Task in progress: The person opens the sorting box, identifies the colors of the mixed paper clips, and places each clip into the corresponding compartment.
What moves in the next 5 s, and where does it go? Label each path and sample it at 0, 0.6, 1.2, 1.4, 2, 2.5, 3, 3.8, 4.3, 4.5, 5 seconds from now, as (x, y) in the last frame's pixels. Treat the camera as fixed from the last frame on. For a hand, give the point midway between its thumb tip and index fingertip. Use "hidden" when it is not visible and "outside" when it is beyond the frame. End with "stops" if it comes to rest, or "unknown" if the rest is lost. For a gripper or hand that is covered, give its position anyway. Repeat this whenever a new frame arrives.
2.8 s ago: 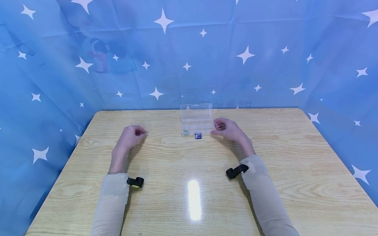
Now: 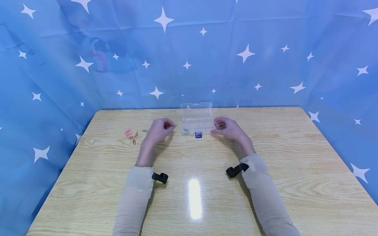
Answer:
green paper clip: (177, 125) (184, 125) (186, 129) (187, 130) hidden hidden hidden hidden hidden hidden hidden
left hand: (178, 127) (186, 126) (189, 127) (189, 127) (188, 127) (180, 127) (169, 127) (155, 126) (149, 128) (149, 129) (148, 132)

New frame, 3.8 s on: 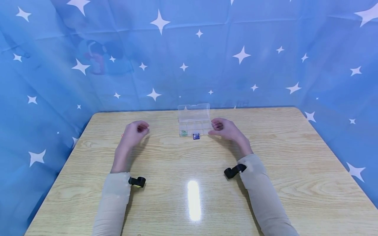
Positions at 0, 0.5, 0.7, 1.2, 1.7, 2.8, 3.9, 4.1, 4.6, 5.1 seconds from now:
green paper clip: (143, 133) (143, 133) (143, 133) (143, 133) (143, 133) (154, 130) (171, 127) (175, 126) (181, 125) (184, 127)
left hand: (152, 128) (147, 129) (146, 130) (145, 133) (145, 133) (156, 129) (174, 126) (177, 126) (183, 126) (186, 128)

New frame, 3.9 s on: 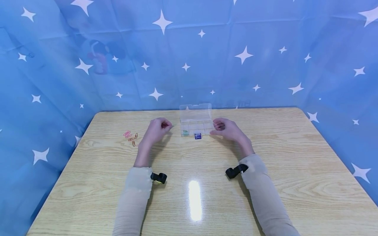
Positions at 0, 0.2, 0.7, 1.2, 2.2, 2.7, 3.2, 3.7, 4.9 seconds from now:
green paper clip: (173, 127) (177, 125) (183, 125) (186, 127) (186, 131) hidden hidden hidden hidden
left hand: (175, 126) (179, 126) (185, 126) (188, 128) (188, 128) (186, 129) (180, 129) (170, 130) (157, 130)

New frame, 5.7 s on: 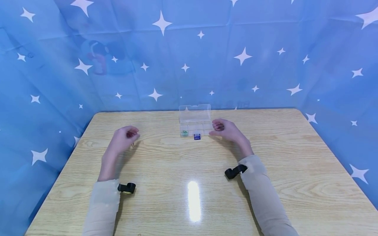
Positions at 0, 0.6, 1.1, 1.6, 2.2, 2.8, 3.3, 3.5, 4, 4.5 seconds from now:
red paper clip: (133, 145) (133, 145) (133, 144) (136, 145) (139, 141) (143, 136) (148, 132) (152, 131) (159, 129) (165, 125)

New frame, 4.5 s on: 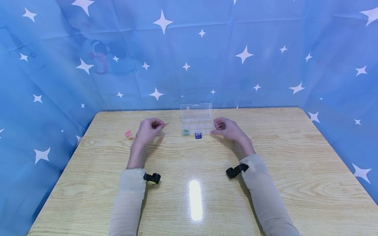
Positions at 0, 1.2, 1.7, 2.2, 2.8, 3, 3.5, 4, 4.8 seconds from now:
red paper clip: (167, 124) (182, 121) (185, 121) (186, 122) (187, 126) stops
left hand: (168, 126) (183, 122) (187, 122) (187, 122) (186, 124) (184, 124) (179, 123) (174, 123) (164, 124)

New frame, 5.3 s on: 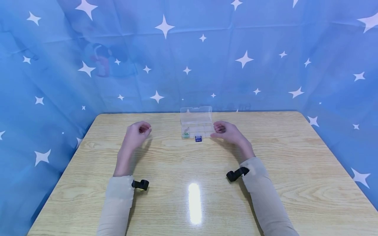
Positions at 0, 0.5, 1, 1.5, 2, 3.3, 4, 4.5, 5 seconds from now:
red paper clip: (132, 141) (132, 141) (132, 141) (132, 141) (133, 140) (136, 136) (146, 129) (154, 127) (163, 126)
left hand: (155, 128) (146, 131) (139, 135) (137, 139) (135, 142) (138, 137) (148, 131) (156, 129) (165, 128)

